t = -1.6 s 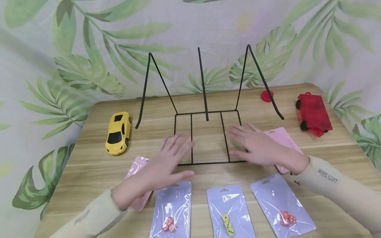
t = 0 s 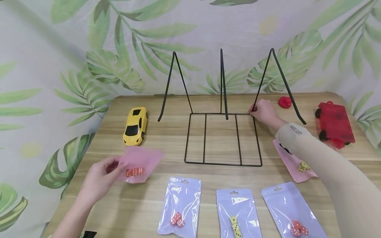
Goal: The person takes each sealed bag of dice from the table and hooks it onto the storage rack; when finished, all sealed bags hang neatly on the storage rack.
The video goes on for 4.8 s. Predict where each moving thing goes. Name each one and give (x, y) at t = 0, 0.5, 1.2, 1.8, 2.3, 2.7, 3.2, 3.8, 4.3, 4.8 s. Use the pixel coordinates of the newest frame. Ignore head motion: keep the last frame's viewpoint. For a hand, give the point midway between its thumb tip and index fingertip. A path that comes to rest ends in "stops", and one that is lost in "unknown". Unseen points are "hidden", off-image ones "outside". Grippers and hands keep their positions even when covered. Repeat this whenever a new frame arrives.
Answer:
pink bag of red dice: (139, 165) (162, 150) (161, 140) (172, 101) (176, 86) (178, 80) stops
purple bag of red dice: (180, 207) (180, 207) (180, 207) (180, 207) (180, 207) (180, 207) (180, 207) (183, 207) (170, 186) (165, 148)
left hand: (123, 163) (144, 147) (146, 139) (157, 102) (161, 86) (162, 81) (157, 158) (170, 202) (160, 184) (156, 148)

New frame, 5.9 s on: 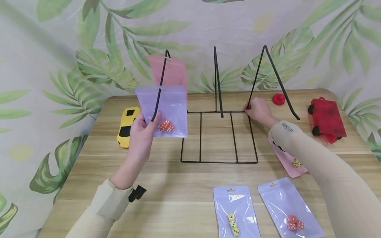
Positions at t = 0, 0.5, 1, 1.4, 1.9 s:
purple bag of red dice: (164, 111) (167, 92) (169, 87) stops
left hand: (153, 112) (156, 93) (162, 111) (178, 111) (182, 105)

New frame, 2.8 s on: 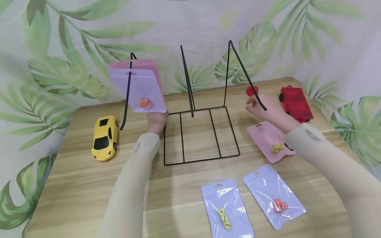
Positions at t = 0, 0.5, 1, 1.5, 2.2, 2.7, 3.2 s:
pink bag of yellow dice: (271, 141) (269, 141) (273, 132) (266, 149) (265, 129) (252, 117) (239, 86)
right hand: (239, 106) (267, 143) (269, 131) (269, 142) (269, 125) (255, 108) (242, 82)

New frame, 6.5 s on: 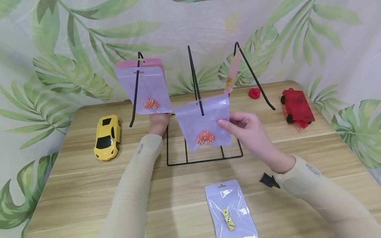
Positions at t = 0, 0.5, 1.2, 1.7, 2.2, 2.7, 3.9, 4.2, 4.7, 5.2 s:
purple bag of red dice: (204, 122) (195, 93) (194, 79) stops
purple bag of yellow dice: (230, 211) (230, 211) (230, 211) (230, 211) (231, 211) (234, 198) (272, 131) (271, 127) (256, 105) (245, 83)
right hand: (211, 121) (201, 94) (205, 118) (225, 184) (227, 188) (235, 181) (279, 112) (278, 110) (261, 90) (248, 71)

